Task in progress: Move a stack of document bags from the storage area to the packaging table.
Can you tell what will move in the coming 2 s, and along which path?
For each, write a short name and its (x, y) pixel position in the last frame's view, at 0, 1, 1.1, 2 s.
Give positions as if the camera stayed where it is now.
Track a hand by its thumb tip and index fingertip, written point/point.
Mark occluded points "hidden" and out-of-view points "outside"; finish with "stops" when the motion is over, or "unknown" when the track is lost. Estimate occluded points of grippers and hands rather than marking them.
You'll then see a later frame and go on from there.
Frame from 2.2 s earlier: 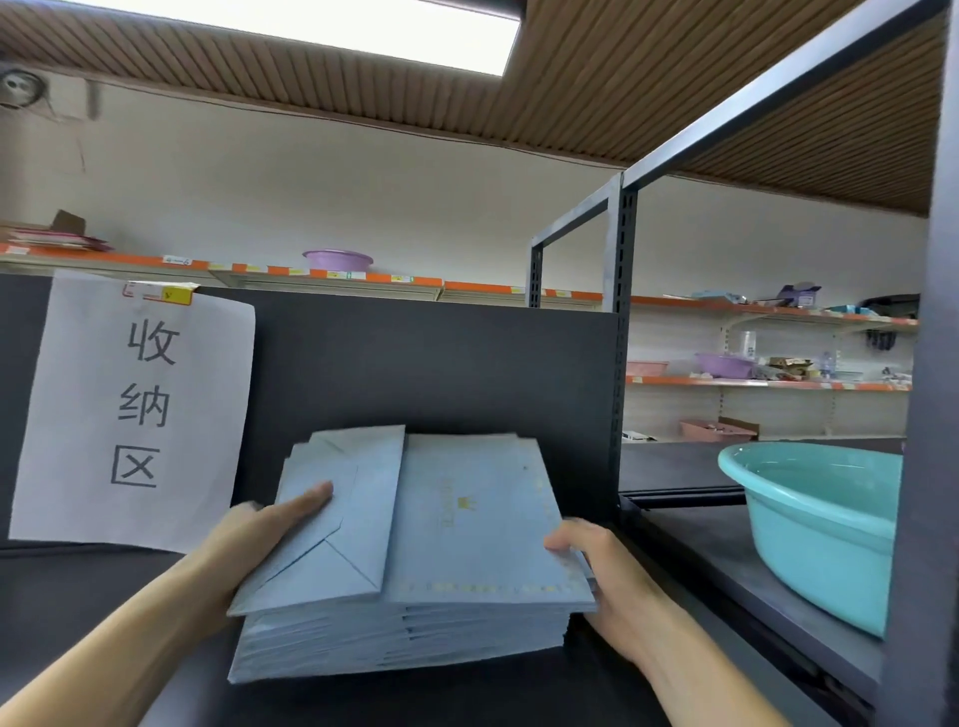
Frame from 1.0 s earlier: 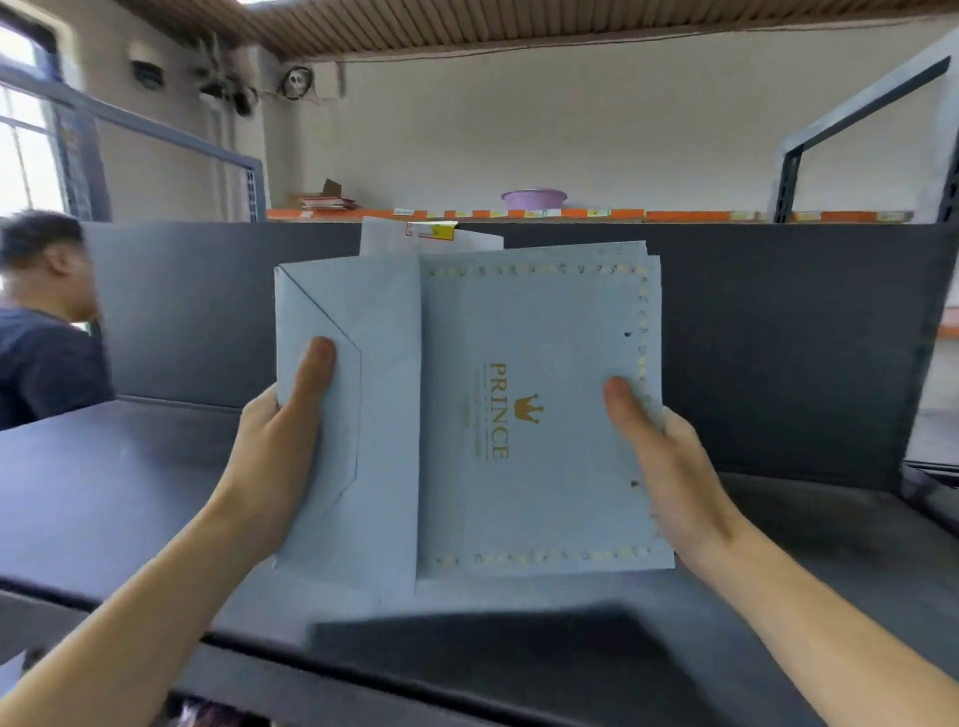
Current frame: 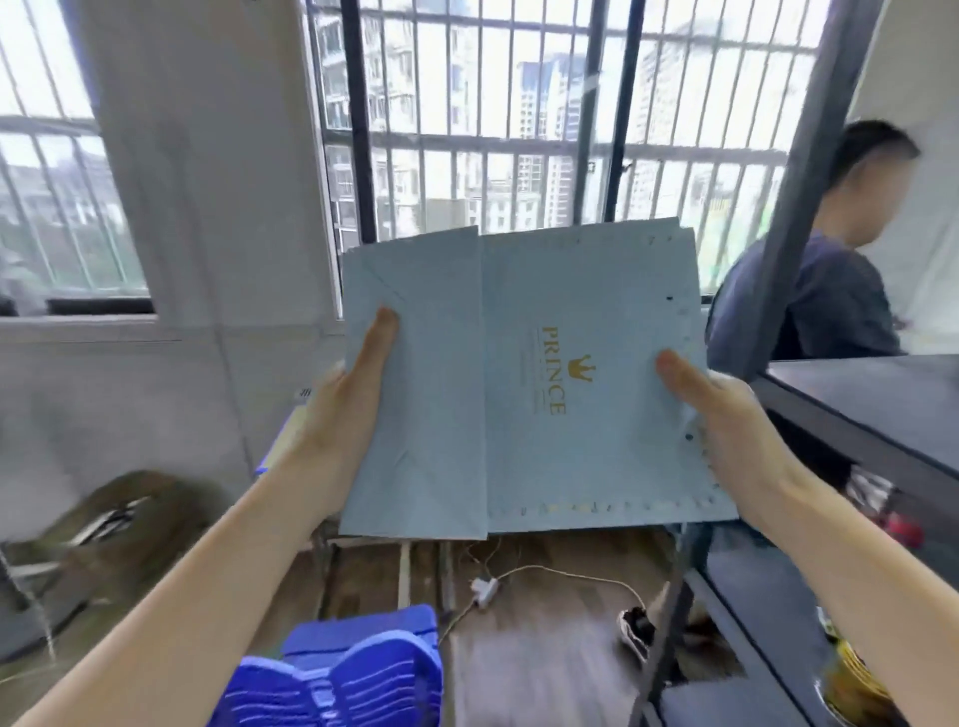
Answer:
stack of light blue paper bags: (527, 382) (413, 434) (414, 427) (405, 401)
right hand: (656, 346)/(622, 360) (449, 396)/(443, 432) (444, 395)/(442, 429) (422, 373)/(428, 389)

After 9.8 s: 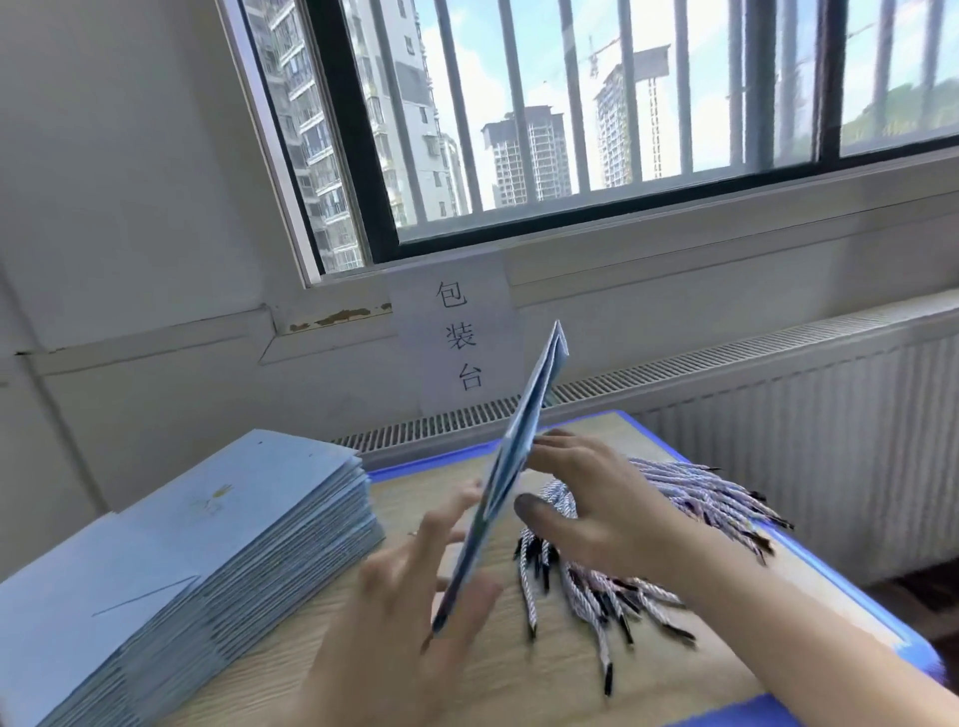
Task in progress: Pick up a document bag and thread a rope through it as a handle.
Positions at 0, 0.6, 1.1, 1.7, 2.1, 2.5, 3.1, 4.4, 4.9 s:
light blue paper bag: (503, 472) (435, 481) (394, 465) (429, 458) (415, 433) (390, 433) (391, 431) (409, 453) (413, 464)
white twisted rope with black tips: hidden hidden hidden hidden (550, 459) (472, 436) (471, 437) (448, 459) (470, 471)
left hand: (504, 569)/(494, 479) (429, 542)/(427, 519) (390, 485)/(425, 445) (417, 433)/(405, 517) (398, 418)/(408, 474) (392, 411)/(427, 474) (421, 429)/(424, 409) (434, 502)/(445, 503) (398, 510)/(428, 503)
right hand: (521, 503)/(495, 488) (470, 524)/(448, 477) (534, 502)/(503, 511) (539, 560)/(528, 558) (529, 414)/(512, 425) (436, 422)/(456, 453) (432, 414)/(441, 440) (437, 498)/(452, 498) (503, 491)/(525, 535)

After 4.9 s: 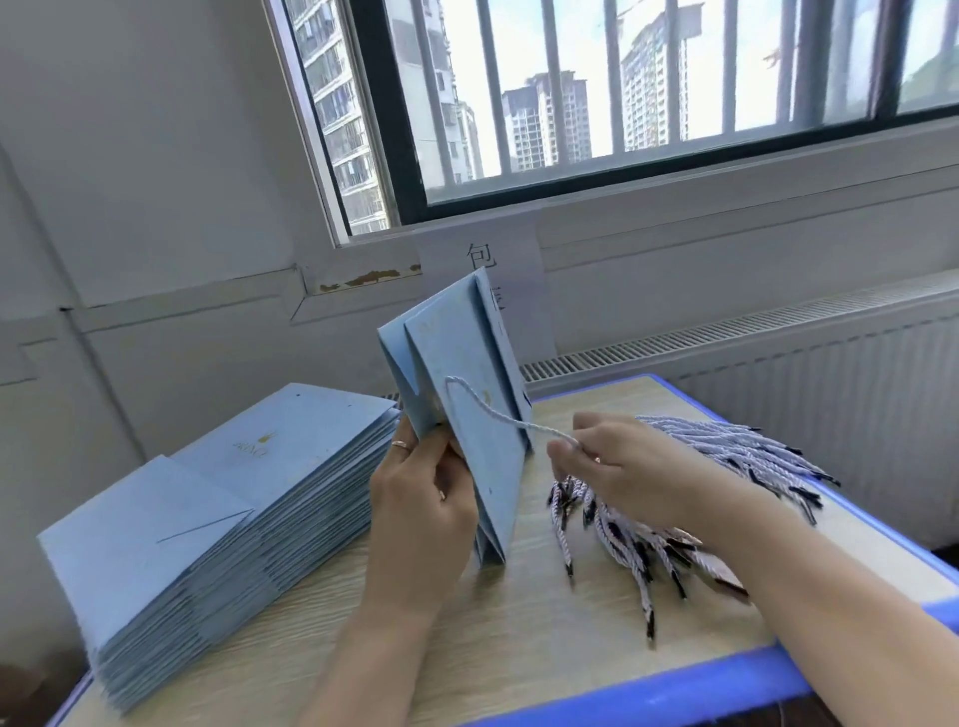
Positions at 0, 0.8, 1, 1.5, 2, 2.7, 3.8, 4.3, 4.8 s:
light blue paper bag: (462, 408) (476, 403) (476, 404) (477, 405) (489, 396) (500, 394) (505, 390) (488, 399) (492, 398)
white twisted rope with black tips: (512, 421) (533, 433) (530, 438) (528, 437) (525, 445) (560, 419) (575, 414) (547, 423) (541, 415)
left hand: (444, 455)/(474, 449) (497, 498)/(516, 478) (497, 503)/(519, 478) (515, 498)/(536, 480) (542, 492)/(538, 482) (529, 490)/(536, 494) (519, 419)/(531, 426) (498, 429)/(507, 432) (517, 441)/(527, 451)
right hand: (546, 440)/(566, 485) (545, 475)/(543, 465) (540, 474)/(538, 472) (537, 475)/(535, 473) (521, 480)/(523, 446) (515, 473)/(525, 410) (537, 459)/(530, 419) (532, 476)/(612, 486) (541, 465)/(591, 490)

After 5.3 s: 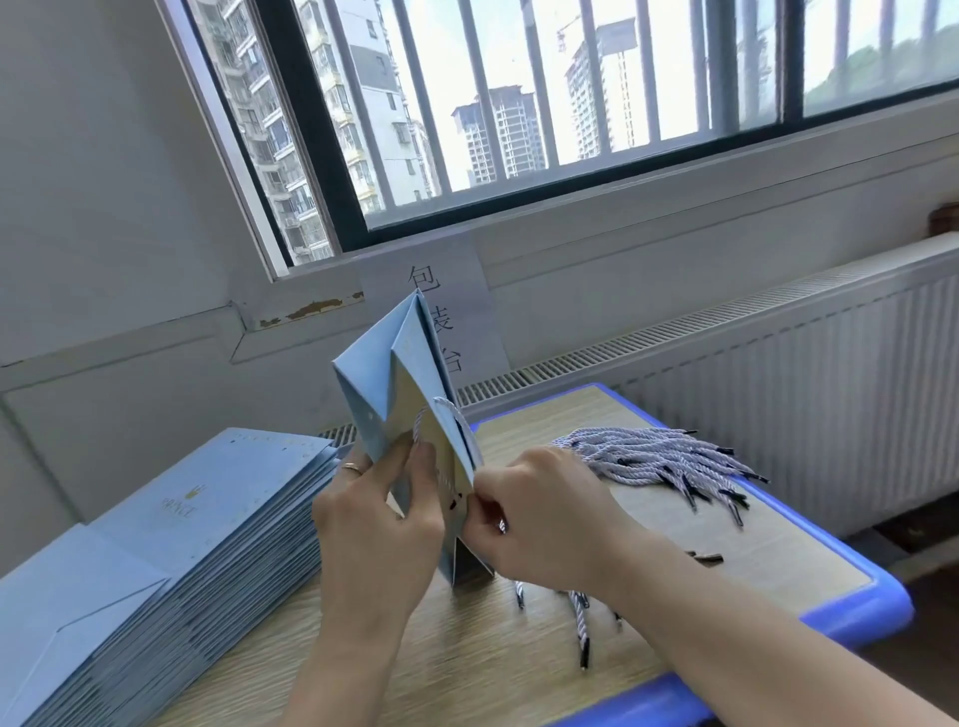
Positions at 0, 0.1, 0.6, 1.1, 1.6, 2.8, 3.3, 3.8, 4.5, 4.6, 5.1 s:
light blue paper bag: (417, 427) (420, 424) (416, 419) (428, 415) (504, 347) (359, 436) (347, 449) (334, 458) (338, 452) (333, 454) (325, 452)
white twisted rope with black tips: hidden hidden hidden hidden hidden hidden hidden (512, 464) (420, 423) (420, 423) (418, 439)
left hand: (426, 445)/(443, 440) (432, 430)/(440, 422) (432, 452)/(451, 472) (440, 464)/(450, 519) (435, 355)/(429, 427) (348, 449)/(375, 447) (342, 452)/(369, 417) (320, 437)/(358, 434) (320, 444)/(357, 423) (322, 443)/(361, 423) (350, 450)/(351, 430)
right hand: (479, 504)/(514, 519) (479, 504)/(513, 517) (475, 506)/(509, 519) (477, 505)/(512, 517) (600, 432)/(626, 483) (426, 514)/(417, 492) (520, 503)/(490, 506) (473, 472)/(468, 478) (392, 409)/(401, 446) (392, 411)/(398, 446) (369, 426)/(391, 461)

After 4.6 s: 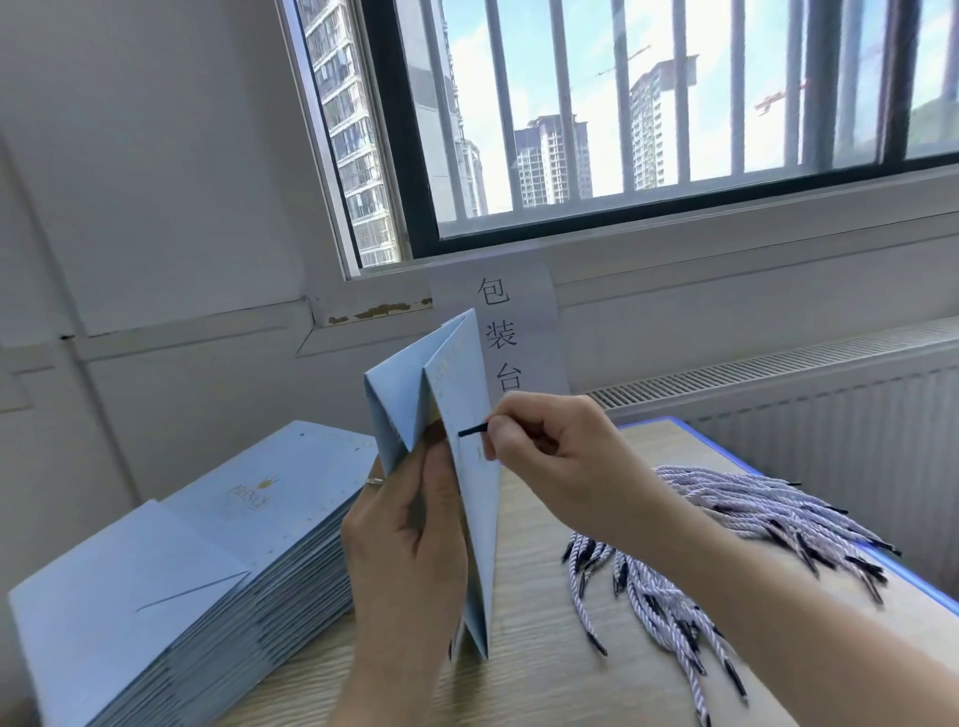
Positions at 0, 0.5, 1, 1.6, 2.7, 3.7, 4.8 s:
light blue paper bag: (448, 465) (443, 462) (446, 449) (457, 451) (461, 459) (471, 457) (481, 459)
white twisted rope with black tips: (527, 441) (529, 459) (513, 512) (506, 510) (545, 472) (550, 458) (543, 465)
left hand: (441, 452)/(476, 434) (467, 463)/(476, 442) (459, 496)/(477, 499) (488, 545)/(482, 546) (485, 574)/(513, 564) (499, 589)/(508, 602) (512, 570)/(533, 585)
right hand: (498, 424)/(502, 463) (480, 439)/(496, 479) (491, 551)/(517, 546) (520, 573)/(569, 573) (524, 560)/(540, 566) (498, 529)/(501, 490) (500, 534)/(492, 471)

